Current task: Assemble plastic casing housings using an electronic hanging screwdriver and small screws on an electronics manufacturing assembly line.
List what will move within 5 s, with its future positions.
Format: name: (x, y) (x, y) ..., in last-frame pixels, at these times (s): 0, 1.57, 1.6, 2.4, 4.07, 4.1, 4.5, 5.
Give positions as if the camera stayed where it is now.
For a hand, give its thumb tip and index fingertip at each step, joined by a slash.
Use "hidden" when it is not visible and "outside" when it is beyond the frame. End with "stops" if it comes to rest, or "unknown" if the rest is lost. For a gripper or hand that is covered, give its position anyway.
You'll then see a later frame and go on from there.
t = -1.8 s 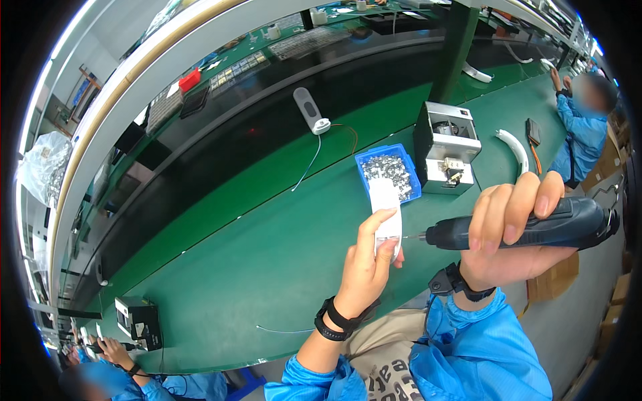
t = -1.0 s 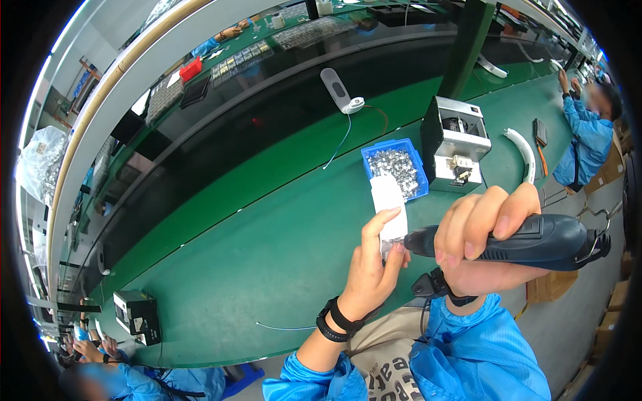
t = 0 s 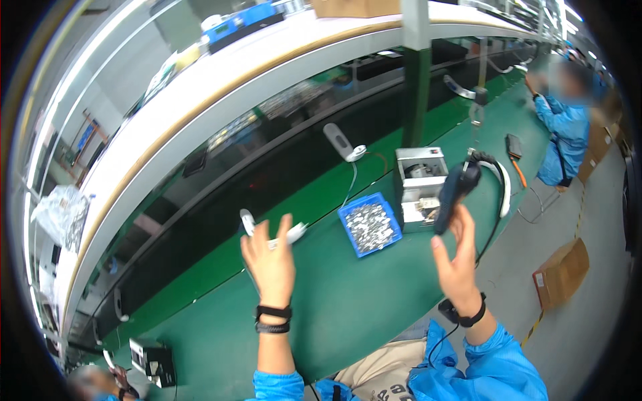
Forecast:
black hanging electric screwdriver: (453, 193) (424, 165) stops
white curved plastic casing with wires: (279, 240) (315, 188) stops
white curved plastic casing with wires: (504, 180) (322, 299) (319, 302) (311, 297) (323, 278) (323, 278) (324, 276) (317, 279)
left hand: (286, 248)/(286, 222) (355, 338)/(336, 297) (337, 328)/(327, 295) (329, 310)/(333, 304) (332, 298)/(312, 267) (332, 298)/(313, 267) (327, 301)/(314, 272) (316, 291)/(311, 278)
right hand: (442, 238)/(457, 207) (360, 319)/(367, 302) (348, 325)/(354, 305) (399, 223)/(395, 218) (361, 266)/(355, 259) (358, 269)/(353, 263) (341, 293)/(333, 285) (376, 278)/(368, 262)

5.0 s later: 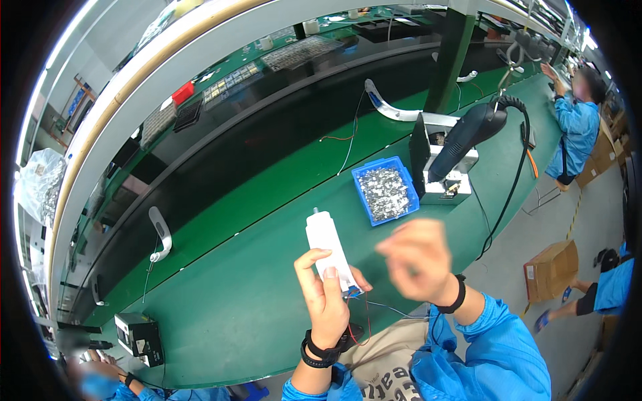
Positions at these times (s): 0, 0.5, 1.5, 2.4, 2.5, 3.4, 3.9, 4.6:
black hanging electric screwdriver: (464, 138) (488, 146) (493, 171) (453, 201) (439, 202) (429, 197) (498, 151) (521, 205)
white curved plastic casing with wires: (329, 251) (361, 239) (355, 244) (334, 251) (332, 250) (363, 255) (382, 228) (367, 251)
left hand: (330, 265)/(325, 250) (336, 259)/(335, 242) (347, 254)/(348, 240) (349, 255)/(349, 239) (349, 256)/(350, 240) (356, 254)/(358, 242) (353, 250)/(352, 235) (374, 262)/(364, 243)
right hand: (400, 254)/(398, 236) (478, 143)/(477, 123) (555, 161)/(478, 159) (512, 197)/(387, 196) (515, 200)/(371, 204) (501, 193)/(358, 235) (539, 155)/(485, 144) (577, 202)/(520, 191)

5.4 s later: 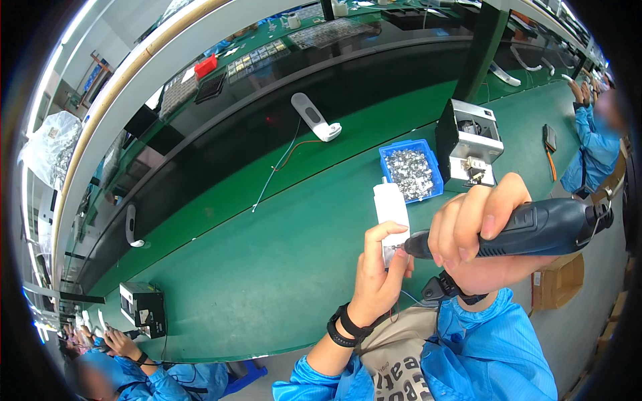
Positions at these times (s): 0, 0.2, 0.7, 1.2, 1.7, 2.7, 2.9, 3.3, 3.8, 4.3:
black hanging electric screwdriver: (512, 231) (516, 237) (505, 245) (509, 213) (502, 179) (501, 192) (500, 194) (508, 193) (513, 195) (513, 196)
white curved plastic casing with wires: (393, 219) (400, 215) (407, 236) (291, 197) (388, 86) stops
left hand: (401, 249)/(398, 226) (406, 248)/(403, 222) (428, 250)/(423, 221) (321, 192)/(308, 169) (347, 211)/(354, 197) (424, 274)/(427, 272) (422, 274)/(424, 273) (414, 277)/(415, 274) stops
right hand: (576, 235)/(497, 229) (572, 241)/(480, 232) (566, 243)/(489, 219) (557, 199)/(503, 190) (552, 166)/(504, 161) unknown

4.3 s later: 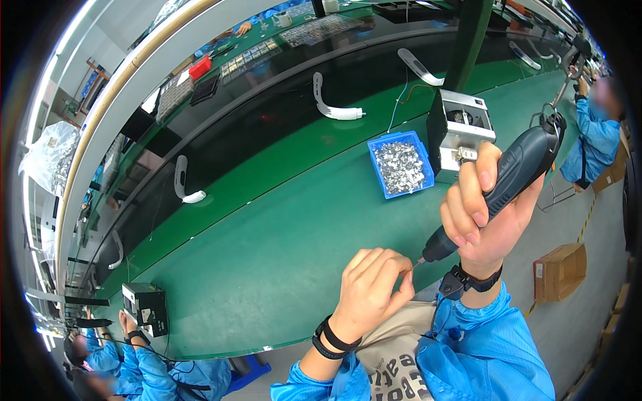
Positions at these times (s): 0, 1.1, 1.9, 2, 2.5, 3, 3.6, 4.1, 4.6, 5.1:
black hanging electric screwdriver: (497, 187) (496, 191) (513, 144) (478, 106) (478, 106) (478, 106) (478, 106) (478, 106) (489, 121) (490, 127)
white curved plastic casing with wires: (181, 186) (181, 186) (181, 186) (189, 168) (151, 83) (291, 232) (317, 225) (328, 220) (329, 200) (363, 193)
left hand: (405, 272)/(405, 268) (416, 256)/(414, 251) (240, 184)/(229, 164) (243, 178)/(233, 158) (249, 170)/(251, 170) (308, 243)/(289, 213) (348, 251)/(335, 224) (344, 253)/(342, 219) (339, 230)/(330, 210) (363, 225)/(361, 211)
right hand: (546, 160)/(492, 184) (557, 179)/(478, 186) (504, 182)/(522, 152) (490, 214)/(516, 183) (406, 188)/(404, 178) (396, 182)/(397, 180) (380, 220)/(376, 213) (368, 256)/(356, 249) (482, 158)/(508, 123) (517, 126)/(486, 105)

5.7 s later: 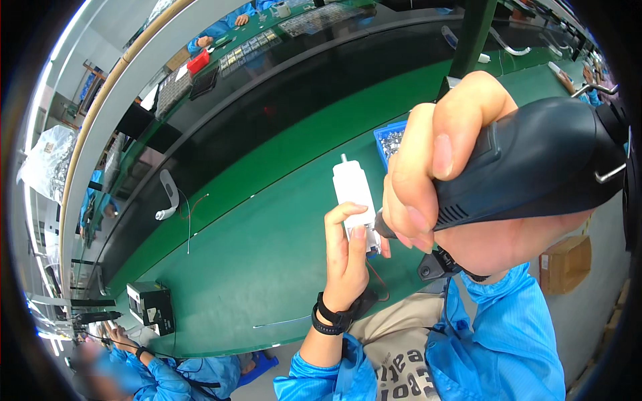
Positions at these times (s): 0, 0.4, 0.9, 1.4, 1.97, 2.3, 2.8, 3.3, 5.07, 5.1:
black hanging electric screwdriver: (507, 168) (457, 177) (428, 188) (292, 172) (260, 188) (242, 245) hidden (583, 228) outside outside
white curved plastic casing with wires: (355, 198) (350, 200) (343, 198) (340, 231) (332, 248) (325, 250) (335, 302) (281, 315) (292, 286) (291, 285)
left hand: (360, 226)/(359, 206) (359, 227)/(359, 207) (359, 217)/(360, 200) (350, 210)/(357, 197) (346, 219)/(351, 213) (346, 230)/(352, 212) (348, 259)/(356, 250) (317, 280)/(312, 260) (355, 275)/(354, 255) (355, 275)/(354, 255)
right hand: (611, 123)/(459, 131) (569, 148)/(423, 159) (527, 144)/(382, 152) (508, 80)/(308, 160) (393, 57)/(273, 179) (524, 146)/(296, 191) (581, 265)/(302, 260) (608, 195)/(539, 153) (564, 352)/(448, 324) (563, 353)/(447, 324)

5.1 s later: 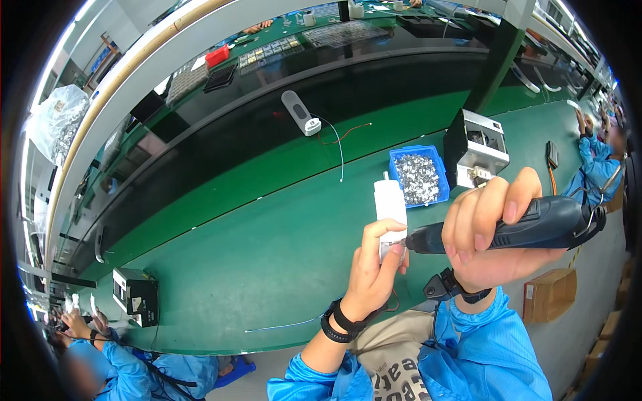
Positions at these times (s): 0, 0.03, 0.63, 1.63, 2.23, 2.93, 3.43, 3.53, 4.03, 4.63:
black hanging electric screwdriver: (507, 227) (505, 224) (475, 240) (535, 158) (511, 144) stops
white curved plastic casing with wires: (391, 216) (391, 215) (397, 216) (305, 154) (418, 175) stops
left hand: (396, 246)/(398, 225) (396, 246)/(398, 225) (408, 249)/(410, 226) (310, 170)/(314, 152) (291, 268)/(289, 255) (280, 278)/(285, 272) (270, 282)/(278, 278) (268, 282)/(276, 277) (264, 293)/(269, 286) (270, 312)/(268, 302)
right hand: (582, 236)/(515, 216) (582, 236)/(514, 216) (577, 243)/(490, 220) (482, 203)/(493, 185) (433, 248)/(430, 248) (430, 246)/(429, 247) (430, 251)/(429, 250) (431, 251)/(430, 249) (429, 252)/(429, 251) (426, 291)/(423, 291)

